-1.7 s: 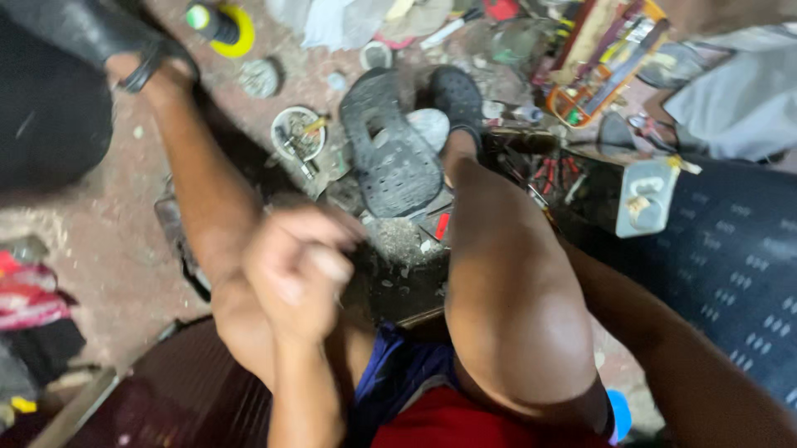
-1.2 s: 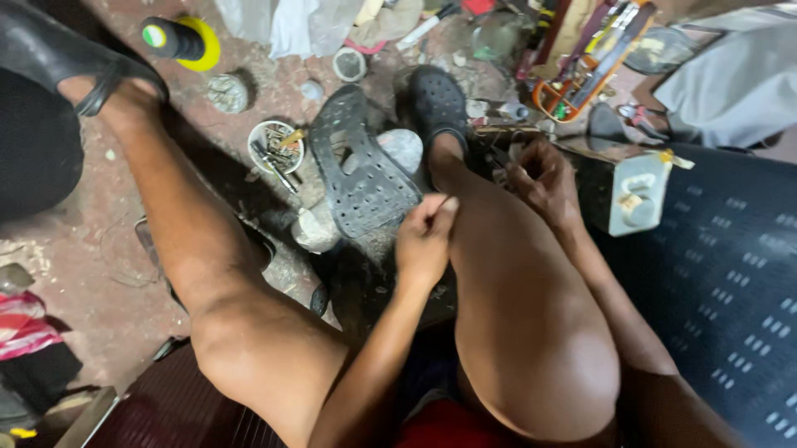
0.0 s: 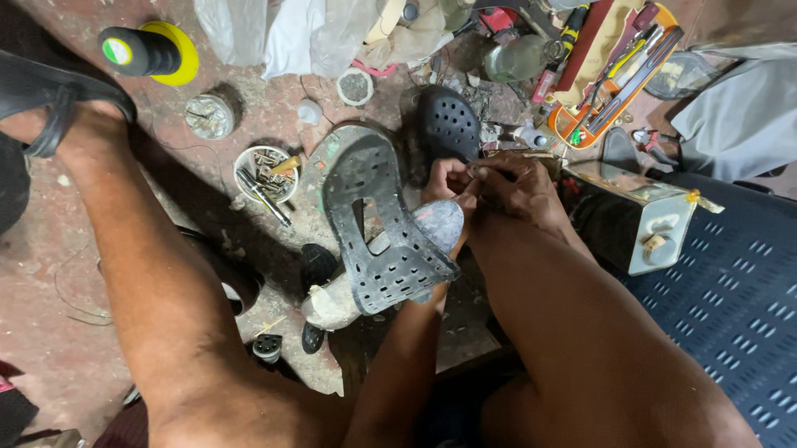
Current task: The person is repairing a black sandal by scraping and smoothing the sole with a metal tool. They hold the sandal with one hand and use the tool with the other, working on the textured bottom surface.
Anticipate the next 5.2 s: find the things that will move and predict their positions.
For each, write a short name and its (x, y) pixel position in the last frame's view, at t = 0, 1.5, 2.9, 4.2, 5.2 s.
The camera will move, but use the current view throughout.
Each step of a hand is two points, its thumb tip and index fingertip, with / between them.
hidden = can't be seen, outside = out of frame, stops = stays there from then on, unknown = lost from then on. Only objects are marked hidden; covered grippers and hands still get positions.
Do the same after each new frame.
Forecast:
clear bottle with green label: (517, 59) (514, 60) (482, 142) (492, 145) (515, 56)
small grey rag: hidden hidden (519, 92) (534, 98) hidden
left hand: (477, 172)/(460, 168) (465, 166)/(452, 154) (490, 170)/(459, 125) (502, 171)/(471, 119) (466, 437)/(447, 404)
right hand: (482, 174)/(475, 168) (533, 65)/(546, 54) (524, 91)/(525, 95) (521, 107)/(531, 88) (571, 46)/(581, 50)

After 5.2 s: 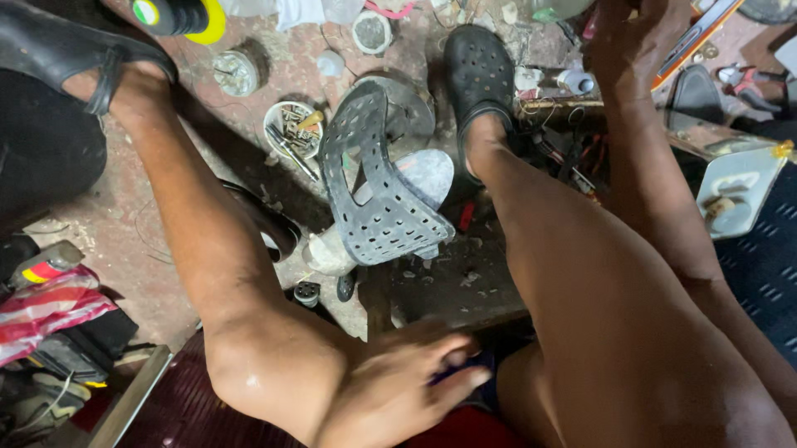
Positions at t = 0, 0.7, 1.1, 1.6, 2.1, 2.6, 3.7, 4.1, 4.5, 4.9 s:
black perforated sandal sole: (374, 180) (353, 195) (349, 198) (367, 160) (363, 152) (349, 136) (389, 176) (377, 159) (357, 150) (353, 163)
clear bottle with green label: (560, 7) (473, 99) stops
small grey rag: hidden (514, 239) (274, 311) (297, 305) (319, 299) (342, 293) (315, 285) (304, 264) (347, 248) (300, 297)
left hand: (471, 375)/(457, 347) (287, 222)/(288, 226) (279, 221)/(279, 224) (295, 204)/(297, 200) (301, 212)/(275, 183) (278, 195)/(243, 170) (318, 195)/(317, 182) (324, 193)/(335, 192) (276, 186)/(277, 173) (283, 201)/(272, 172)
right hand: outside (514, 245)/(504, 213) (288, 322)/(274, 312) (326, 319)/(317, 316) (328, 322)/(323, 322) (346, 304)/(341, 303) (326, 287)/(315, 283) (300, 267)/(293, 264) (338, 246)/(336, 243) (305, 302)/(301, 302)

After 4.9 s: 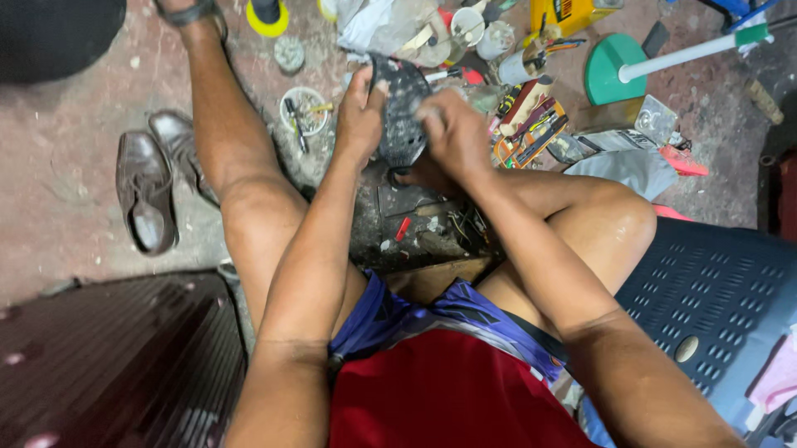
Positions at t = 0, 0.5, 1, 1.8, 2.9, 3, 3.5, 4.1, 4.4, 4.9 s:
black perforated sandal sole: (400, 109) (407, 104) (377, 99) (401, 105) (397, 129) (400, 124) (393, 106) (391, 122) (391, 109) (390, 110)
small grey rag: (425, 112) (433, 88) (433, 107) (415, 132) (380, 139) (378, 139) hidden hidden hidden hidden
left hand: (388, 84)/(385, 67) (386, 84)/(394, 70) (371, 137)/(368, 123) (390, 150)/(381, 115) (385, 163)/(377, 108) (384, 163)/(376, 106) (382, 93)/(379, 105) (382, 96)/(387, 79) (371, 96)/(377, 80) (374, 100)/(378, 82)
right hand: (421, 121)/(423, 116) (427, 97)/(425, 92) (432, 103)/(435, 99) (414, 134)/(415, 126) (390, 131)/(390, 126) (395, 138)/(394, 134) (403, 141)/(404, 137) (407, 113)/(411, 111) (385, 105)/(387, 97) (393, 111)/(395, 100)

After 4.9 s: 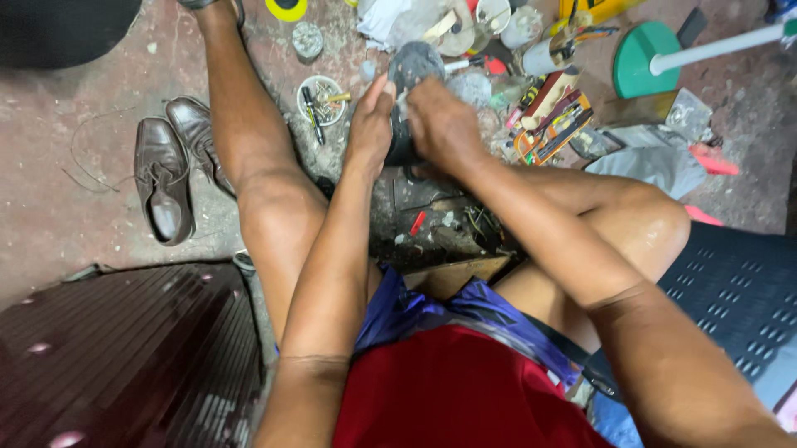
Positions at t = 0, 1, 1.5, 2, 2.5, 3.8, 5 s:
black perforated sandal sole: (408, 102) (418, 108) (415, 108) (411, 112) (420, 104) (429, 106) (396, 128)
small grey rag: hidden (457, 59) (417, 146) (467, 126) (534, 98) hidden hidden
left hand: (392, 91)/(397, 73) (409, 107)/(411, 60) (405, 101)/(405, 53) (406, 107)/(408, 60) (406, 91)/(406, 57) (418, 76)/(414, 84) (409, 122)/(390, 73)
right hand: (413, 102)/(416, 90) (449, 67)/(452, 61) (428, 150)/(424, 142) (416, 59)/(421, 55) (542, 98)/(541, 89) (503, 201)/(513, 198) (552, 133)/(540, 100)

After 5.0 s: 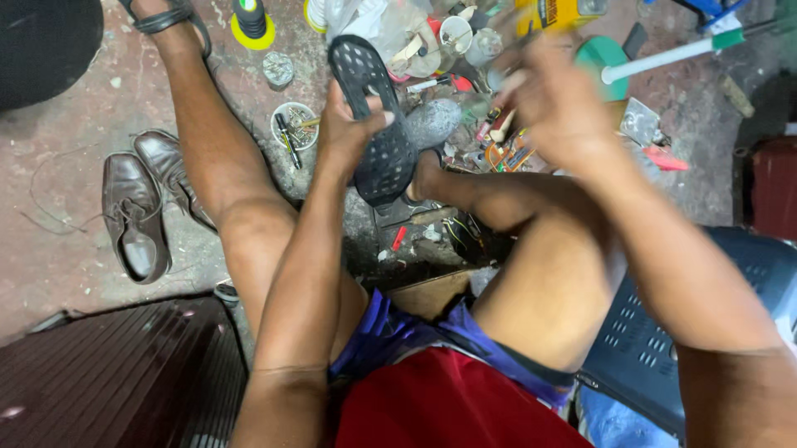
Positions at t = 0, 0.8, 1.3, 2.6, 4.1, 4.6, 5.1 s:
metal scraping tool: (511, 87) (437, 131) (424, 130) (415, 128) stops
left hand: (388, 114)/(363, 70) (389, 105)/(381, 122) (390, 109)/(385, 120) (378, 118)/(371, 131) (380, 115)/(373, 125) (384, 119)/(377, 129) (384, 112)/(383, 126)
right hand: (528, 99)/(511, 69) (435, 146)/(444, 132) (426, 139)/(436, 121) (424, 146)/(429, 131) (428, 143)/(435, 129) (424, 140)/(429, 122) (422, 136)/(427, 113)

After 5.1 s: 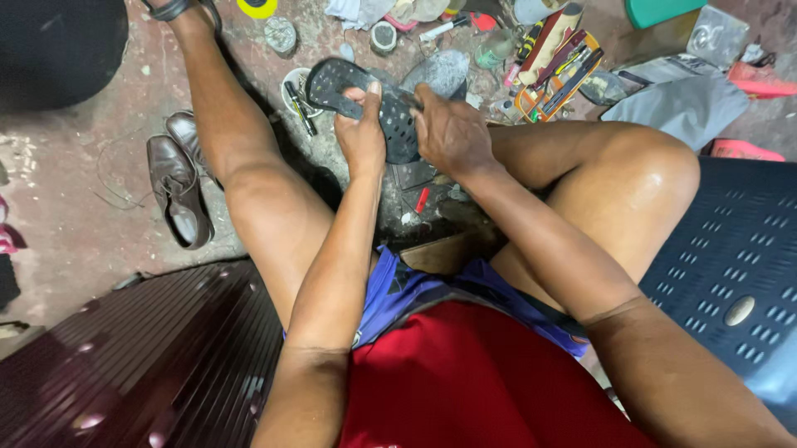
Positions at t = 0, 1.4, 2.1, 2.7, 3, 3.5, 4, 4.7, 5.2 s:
black perforated sandal sole: (367, 106) (364, 104) (367, 103) (370, 101) (368, 104) (367, 97) (364, 105) (350, 94) (351, 90)
left hand: (376, 86)/(376, 100) (374, 89)/(373, 105) (372, 89)/(365, 107) (372, 88)/(368, 105) (370, 86)/(365, 104) (369, 87)/(364, 103) (369, 84)/(368, 101) (351, 72)/(351, 92) (352, 77)/(355, 90)
right hand: (414, 110)/(419, 84) (413, 112)/(420, 93) (420, 118)/(426, 102) (420, 117)/(427, 105) (418, 118)/(423, 99) (416, 116)/(425, 99) (422, 118)/(429, 104) (414, 125)/(421, 110) (408, 120)/(415, 100)

